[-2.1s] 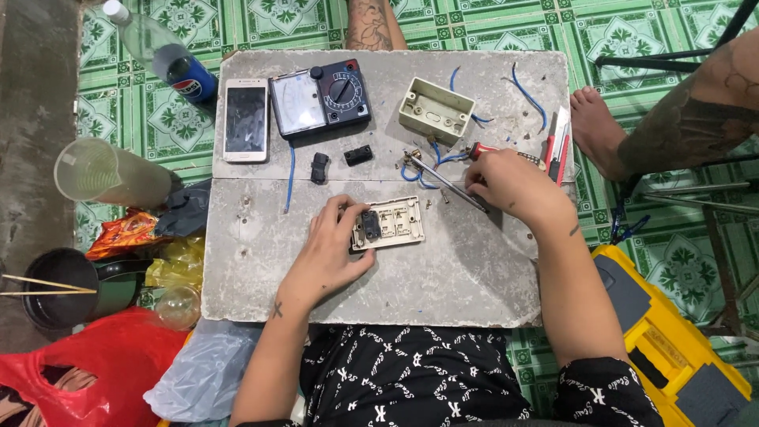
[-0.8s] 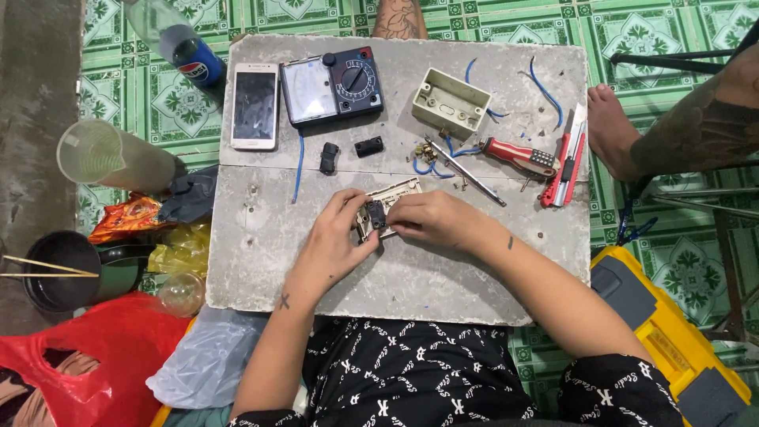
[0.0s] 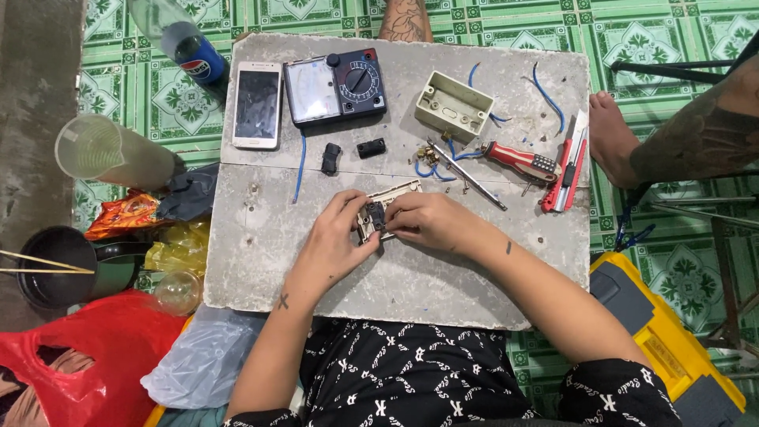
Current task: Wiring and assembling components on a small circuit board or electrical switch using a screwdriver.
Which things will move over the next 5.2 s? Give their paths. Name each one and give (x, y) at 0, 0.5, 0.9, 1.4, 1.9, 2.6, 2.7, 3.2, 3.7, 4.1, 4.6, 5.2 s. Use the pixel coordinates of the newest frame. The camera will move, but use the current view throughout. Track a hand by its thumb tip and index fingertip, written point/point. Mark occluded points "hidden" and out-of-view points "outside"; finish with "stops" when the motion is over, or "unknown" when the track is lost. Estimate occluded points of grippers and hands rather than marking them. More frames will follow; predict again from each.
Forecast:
cream switch plate with black module: (389, 206) (395, 214) (395, 214) (397, 213) (391, 212) (385, 213) (386, 214) (386, 215) (398, 221) (397, 220) (396, 222) (396, 215)
metal screwdriver shaft: (466, 174) (453, 162) (456, 153) (433, 189) (400, 211) (399, 201) (401, 202) (392, 207) (389, 210) (397, 207) stops
left hand: (373, 235)/(370, 202) (374, 235)/(370, 201) (377, 238)/(371, 196) (377, 238)/(377, 193) (379, 235)/(382, 193) (377, 234)/(382, 195) (377, 235)/(383, 194) (386, 236)/(392, 209) (384, 227)/(391, 225) (382, 225)/(390, 217) (377, 225)/(388, 206) (374, 230)/(386, 200)
right hand: (396, 233)/(394, 230) (458, 173)/(460, 162) (466, 166)/(466, 148) (442, 180)/(430, 186) (389, 221)/(391, 220) (392, 214)/(387, 214) (391, 215)/(388, 215) (378, 223)/(399, 220) (389, 214)/(377, 210) (386, 207)/(376, 197) stops

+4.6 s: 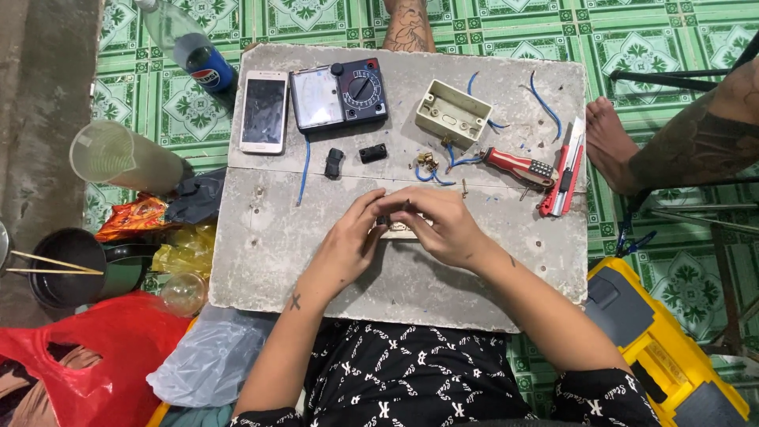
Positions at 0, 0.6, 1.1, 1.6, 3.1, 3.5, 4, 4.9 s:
metal screwdriver shaft: (401, 209) (398, 208) (399, 206) (397, 214) (401, 218) (401, 221) (401, 221) (450, 154)
left hand: (380, 229)/(391, 210) (377, 233)/(388, 204) (378, 237)/(389, 196) (376, 239)/(384, 190) (378, 237)/(383, 187) stops
right hand: (389, 210)/(377, 204) (393, 209)/(381, 205) (390, 211)/(383, 206) (390, 218)/(391, 212) (394, 223)/(388, 216) (397, 222)/(388, 223) (396, 223)/(389, 221) (455, 163)/(450, 148)

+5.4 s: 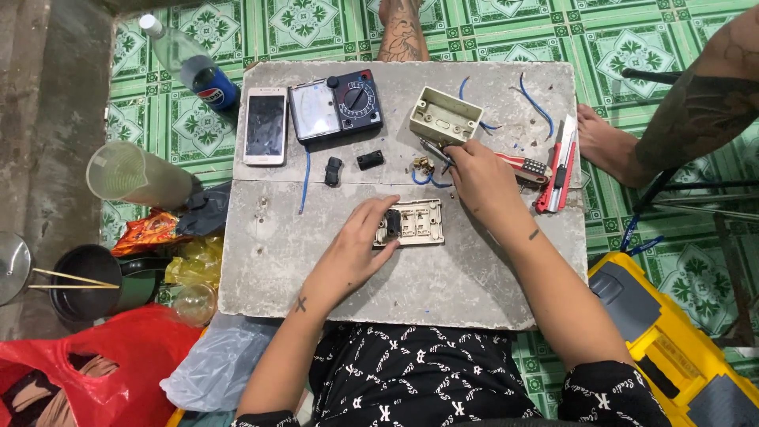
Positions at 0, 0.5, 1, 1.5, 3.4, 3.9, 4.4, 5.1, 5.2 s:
cream switch plate with black module: (408, 223) (422, 211) stops
short bent blue wire: (429, 180) (429, 183) (420, 177) (411, 183) hidden hidden hidden (418, 165) (419, 166)
left hand: (393, 245)/(398, 196) (401, 230)/(418, 178) (403, 181)/(408, 173) (398, 182)/(405, 176) unknown
right hand: (455, 169)/(449, 151) (442, 186)/(445, 177) (428, 180)/(430, 173) (419, 185)/(416, 182) (413, 192)/(412, 188) (410, 191)/(411, 185) (410, 190)/(418, 182) (422, 163)/(417, 158) (422, 163)/(418, 159)

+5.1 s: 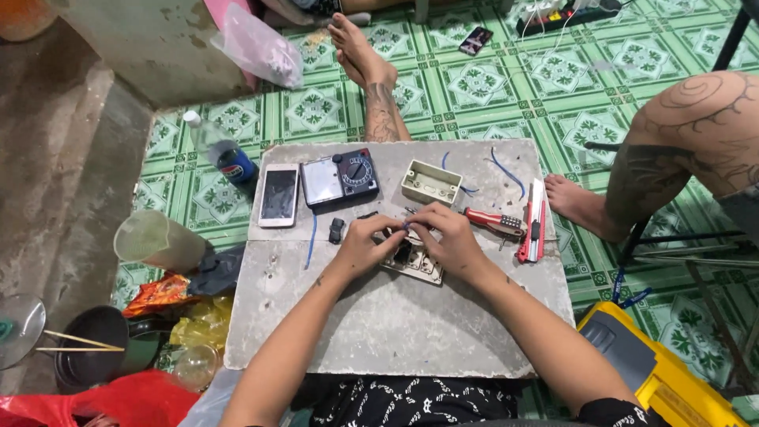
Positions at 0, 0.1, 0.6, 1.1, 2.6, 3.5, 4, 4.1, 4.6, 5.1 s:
cream switch plate with black module: (414, 260) (414, 260) (414, 260) (414, 260) (414, 260) (414, 260) (410, 264) (409, 264) (405, 252) (401, 249)
left hand: (404, 235)/(405, 228) (403, 233)/(406, 230) (398, 241)/(402, 245) (398, 236)/(399, 221) (397, 227)/(401, 226) (393, 246)/(404, 233) (394, 249)/(402, 237) (394, 250)/(402, 236) (387, 246)/(393, 235) (385, 241)/(388, 233)
right hand: (412, 225)/(407, 222) (412, 225)/(408, 222) (411, 228)/(406, 233) (411, 226)/(408, 224) (410, 223)/(405, 221) (410, 237)/(410, 233) (407, 242)/(406, 239) (405, 241)/(406, 237) (430, 222)/(436, 216) (433, 226)/(433, 217)

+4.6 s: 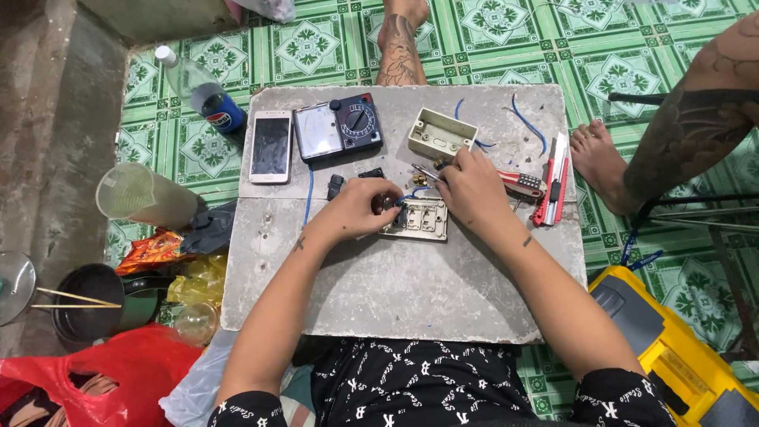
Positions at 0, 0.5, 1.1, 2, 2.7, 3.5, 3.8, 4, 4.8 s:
metal screwdriver shaft: (436, 178) (435, 180) (424, 205) (427, 204) (427, 203) stops
right hand: (440, 183)/(446, 176) (444, 188)/(444, 179) (436, 208)/(440, 207) (438, 207)/(439, 203) (438, 206)/(435, 201) (437, 206)/(437, 202) (435, 210)/(437, 198) (436, 204)/(441, 202) (441, 210)/(438, 201)

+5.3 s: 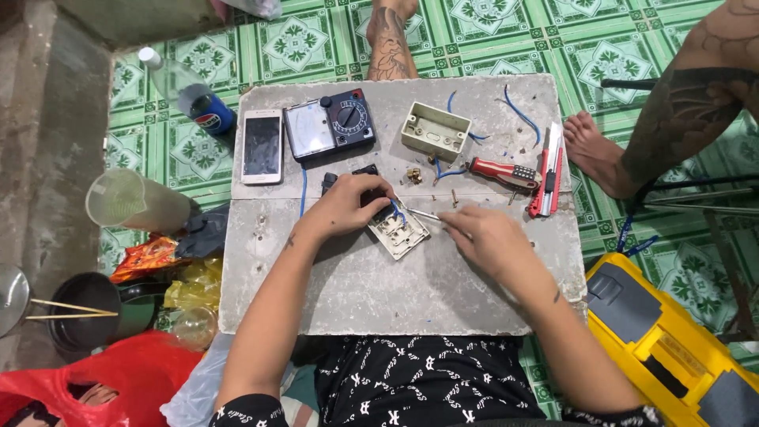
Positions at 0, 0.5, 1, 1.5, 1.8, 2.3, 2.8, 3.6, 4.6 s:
metal screwdriver shaft: (432, 216) (423, 226) (425, 225) (426, 225) (423, 224) (429, 232) (432, 233) (428, 230) (423, 223)
right hand: (451, 230)/(441, 219) (441, 244)/(427, 229) (441, 243)/(428, 226) (438, 241)/(427, 227) (441, 243)/(426, 226) (436, 241)/(427, 226) (430, 243)/(433, 227) (434, 236)/(436, 240) (433, 237)/(437, 252)

